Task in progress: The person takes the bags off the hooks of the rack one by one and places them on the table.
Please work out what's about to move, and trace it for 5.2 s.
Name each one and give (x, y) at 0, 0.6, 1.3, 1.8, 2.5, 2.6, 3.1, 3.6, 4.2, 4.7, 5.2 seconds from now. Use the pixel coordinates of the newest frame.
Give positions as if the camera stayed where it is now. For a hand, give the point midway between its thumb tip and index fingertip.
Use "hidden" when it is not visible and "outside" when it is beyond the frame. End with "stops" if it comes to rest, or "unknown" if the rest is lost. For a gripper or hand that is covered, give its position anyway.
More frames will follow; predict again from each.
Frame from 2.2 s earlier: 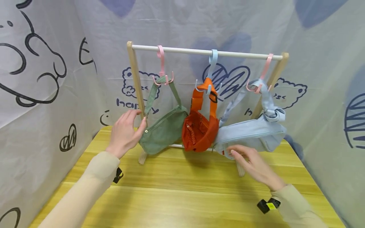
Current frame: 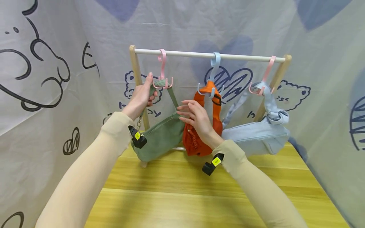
green shoulder bag: (161, 137) (160, 137) (155, 139) (151, 140) (153, 141) (152, 142) (155, 138) (157, 141) (160, 137) (161, 133) (159, 147)
left hand: (155, 85) (153, 85) (151, 83) (148, 77) (150, 76) (150, 75) (151, 72) (153, 78) (155, 79) (153, 77) (156, 84)
right hand: (184, 103) (174, 81) (164, 82) (161, 82) (160, 83) (160, 84) (159, 86) (166, 81) (164, 79) (161, 81) (166, 102)

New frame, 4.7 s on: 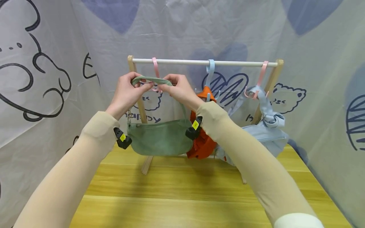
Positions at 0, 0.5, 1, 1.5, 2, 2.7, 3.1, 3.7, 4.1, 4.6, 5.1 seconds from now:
green shoulder bag: (160, 138) (158, 152) (155, 162) (152, 168) (152, 176) (155, 170) (158, 164) (155, 166) (152, 174) (143, 181) (137, 190)
left hand: (151, 84) (154, 90) (153, 103) (142, 115) (139, 126) (140, 156) (136, 152) (130, 146) (132, 156) (125, 160) (120, 171)
right hand: (159, 87) (164, 108) (168, 138) (170, 155) (174, 156) (177, 149) (178, 146) (179, 146) (177, 148) (171, 159) (169, 174)

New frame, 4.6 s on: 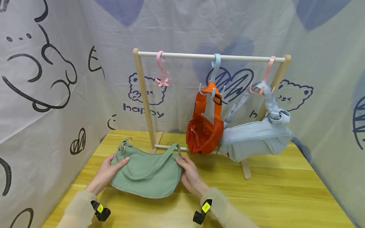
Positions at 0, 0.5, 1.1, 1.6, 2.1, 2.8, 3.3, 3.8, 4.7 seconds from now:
green shoulder bag: (147, 174) (139, 182) (136, 181) (134, 180) (137, 176) (138, 185) stops
left hand: (129, 153) (124, 164) (120, 166) (119, 168) (117, 168) (111, 158) (133, 137) (167, 127) (186, 135)
right hand: (175, 154) (171, 168) (173, 173) (170, 176) (166, 178) (168, 175) (179, 148) (210, 118) (213, 115)

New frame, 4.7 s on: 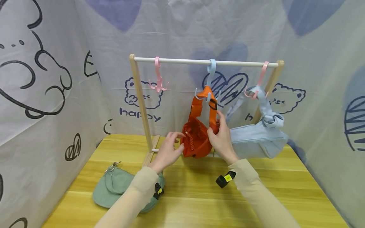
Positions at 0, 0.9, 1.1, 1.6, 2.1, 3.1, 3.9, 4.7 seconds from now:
orange waist bag: (199, 138) (194, 152) (193, 153) (196, 154) (198, 152) (195, 145) (190, 134) (192, 146)
left hand: (183, 139) (181, 103) (184, 96) (193, 100) (194, 99) (193, 96) (192, 86) (196, 89)
right hand: (210, 118) (209, 121) (209, 121) (209, 121) (208, 116) (207, 102) (204, 101) (202, 101)

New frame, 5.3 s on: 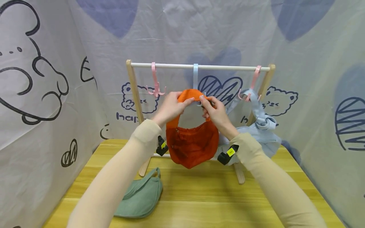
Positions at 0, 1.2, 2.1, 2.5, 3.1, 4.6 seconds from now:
orange waist bag: (192, 146) (200, 131) (195, 151) (194, 166) (193, 173) (197, 178)
left hand: (191, 101) (190, 99) (188, 104) (193, 114) (195, 123) (189, 168)
right hand: (199, 102) (199, 84) (202, 109) (204, 125) (204, 149) (220, 153)

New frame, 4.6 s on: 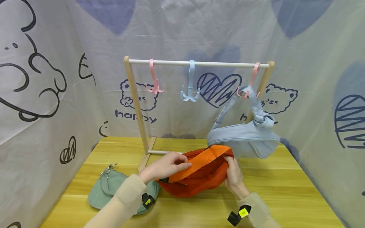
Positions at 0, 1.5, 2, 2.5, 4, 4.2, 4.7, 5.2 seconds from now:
orange waist bag: (195, 175) (197, 178) (202, 188) (199, 196) (195, 197) (195, 197) (193, 191) (193, 192)
left hand: (187, 165) (167, 159) (172, 171) (170, 173) (167, 176) (166, 174) (160, 167) (155, 171)

